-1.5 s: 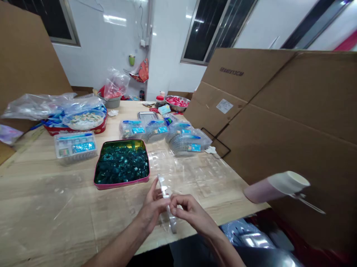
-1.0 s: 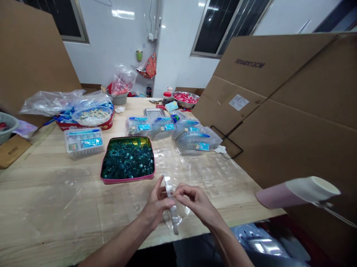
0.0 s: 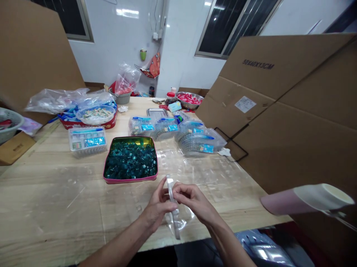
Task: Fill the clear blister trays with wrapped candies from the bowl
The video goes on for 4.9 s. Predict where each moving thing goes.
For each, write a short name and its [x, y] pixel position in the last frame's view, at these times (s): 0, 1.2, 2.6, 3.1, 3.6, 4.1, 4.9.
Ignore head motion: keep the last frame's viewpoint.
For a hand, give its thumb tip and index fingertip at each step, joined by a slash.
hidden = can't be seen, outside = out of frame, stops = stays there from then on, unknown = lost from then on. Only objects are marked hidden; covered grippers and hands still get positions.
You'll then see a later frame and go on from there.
clear blister tray: [172, 208] [170, 205] [158, 199] [148, 211] [137, 218] [128, 217] [74, 235]
clear blister tray: [174, 208] [171, 205] hidden hidden hidden hidden [132, 218]
clear blister tray: [178, 209] [176, 209] [175, 211] [169, 214] [168, 218] stops
left hand: [178, 206]/[171, 177] [172, 198]/[164, 177] [164, 193]/[158, 175] [144, 195]/[153, 181] [139, 204]/[147, 188] [127, 207]/[138, 189] [65, 225]/[84, 201]
right hand: [172, 194]/[175, 201] [168, 190]/[171, 195] [182, 158]/[185, 162] [166, 190]/[166, 186] [183, 189]/[179, 177] [196, 176]/[191, 167] [183, 186]/[197, 177]

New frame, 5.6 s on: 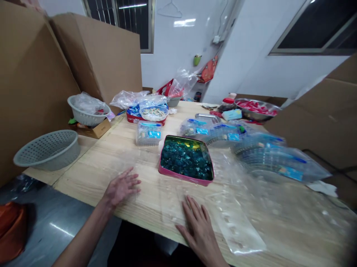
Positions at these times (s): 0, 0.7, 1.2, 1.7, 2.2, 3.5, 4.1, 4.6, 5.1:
clear blister tray: [123, 185] [123, 191] [123, 191] [123, 191] [119, 190] [134, 207] [156, 213] [148, 209] [151, 204]
left hand: [126, 174]/[134, 167] [158, 192]/[154, 180] [163, 221]/[163, 197] [162, 225]/[166, 200] [131, 200]/[132, 183] [142, 234]/[147, 209] [167, 234]/[174, 208] [146, 232]/[155, 211] [161, 233]/[168, 214]
right hand: [180, 222]/[182, 201] [197, 230]/[202, 208] [197, 229]/[202, 208] [195, 230]/[199, 208] [182, 225]/[182, 203] [163, 223]/[163, 204] [186, 219]/[186, 201] [187, 216]/[188, 202] [194, 181]/[191, 178]

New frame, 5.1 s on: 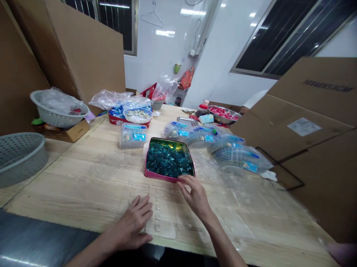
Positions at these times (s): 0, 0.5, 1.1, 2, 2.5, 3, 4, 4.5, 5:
teal wrapped candy: hidden [164, 174] [135, 185] stops
teal wrapped candy: hidden hidden hidden hidden [147, 181] [137, 191] stops
teal wrapped candy: hidden hidden hidden hidden hidden hidden hidden [151, 177] [132, 203]
left hand: [148, 241]/[154, 218] [150, 244]/[152, 223] [153, 243]/[152, 221] [152, 245]/[153, 222] [138, 184]/[142, 175] [134, 195]/[137, 191] [134, 190]/[134, 194] [135, 191]/[140, 189] [123, 199]/[129, 198]
right hand: [179, 182]/[176, 179] [164, 175]/[163, 174] [140, 187]/[136, 185] [158, 169]/[151, 171] [145, 181]/[148, 181] [135, 193]/[138, 194] [165, 170]/[162, 171] [153, 179]/[152, 177] [140, 203]/[132, 205]

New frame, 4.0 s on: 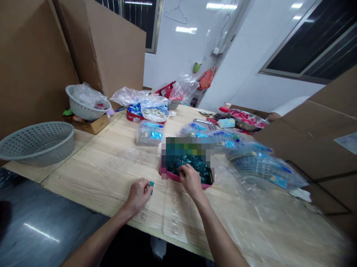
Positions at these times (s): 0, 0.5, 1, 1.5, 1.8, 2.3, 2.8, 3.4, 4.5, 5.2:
teal wrapped candy: hidden [169, 176] [149, 198] [149, 197] [149, 197] [149, 197] [149, 197] [149, 197] [149, 197] hidden
teal wrapped candy: hidden hidden hidden hidden hidden [159, 192] [150, 193] [147, 206] stops
left hand: [150, 186]/[150, 190] [153, 187]/[158, 186] [140, 193]/[145, 192] [145, 197]/[150, 195] [148, 197]/[152, 196] [158, 191]/[160, 184] [152, 189]/[149, 187] [145, 202]/[147, 207] [150, 201]/[150, 202] [164, 200]/[161, 188]
right hand: [181, 171]/[178, 172] [171, 178]/[170, 176] [156, 200]/[149, 200] [164, 182]/[159, 183] [174, 166]/[171, 169] [160, 190]/[162, 191] [152, 194]/[154, 187] [147, 204]/[150, 207] [184, 170]/[182, 170] [165, 193]/[165, 190]

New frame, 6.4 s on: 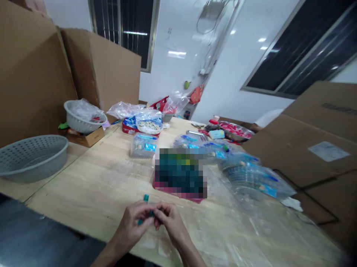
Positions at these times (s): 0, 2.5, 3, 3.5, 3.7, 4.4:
teal wrapped candy: [152, 214] hidden [211, 115] [144, 208] [142, 235] [138, 231]

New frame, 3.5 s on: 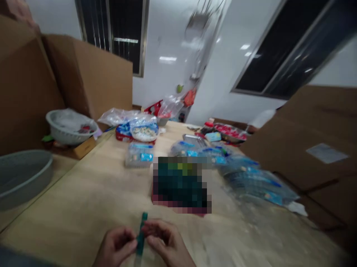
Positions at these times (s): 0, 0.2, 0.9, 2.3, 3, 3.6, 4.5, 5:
clear blister tray: [141, 241] [141, 241] [141, 241] [148, 209] [146, 147] [143, 150] [134, 144] [100, 156]
teal wrapped candy: [145, 216] [145, 216] [145, 216] [165, 202] [153, 147] [152, 149] [143, 142] [108, 151]
teal wrapped candy: [143, 225] [143, 225] [143, 225] [158, 205] [149, 147] [148, 149] [139, 142] [104, 152]
teal wrapped candy: hidden [139, 238] [139, 238] [150, 208] [146, 145] [144, 149] [133, 141] [100, 153]
teal wrapped candy: [139, 249] [139, 249] [139, 249] [142, 211] [141, 145] [139, 148] [128, 141] [96, 154]
teal wrapped candy: [141, 239] outside outside [133, 215] [139, 144] [135, 146] [123, 140] [92, 154]
blister pack with blue card: [141, 154] [141, 154] [141, 154] [141, 154] [141, 154] [142, 154] [134, 146] [101, 157]
left hand: [138, 247]/[134, 250] outside [128, 266]/outside [136, 218]/[131, 199] [137, 144]/[137, 144] [134, 147]/[131, 144] [124, 140]/[121, 140] [91, 145]/[91, 146]
right hand: [148, 238]/[144, 225] outside [139, 262]/outside [165, 208]/[161, 201] [156, 145]/[157, 148] [152, 147]/[153, 150] [143, 138]/[146, 142] [154, 161]/[155, 162]

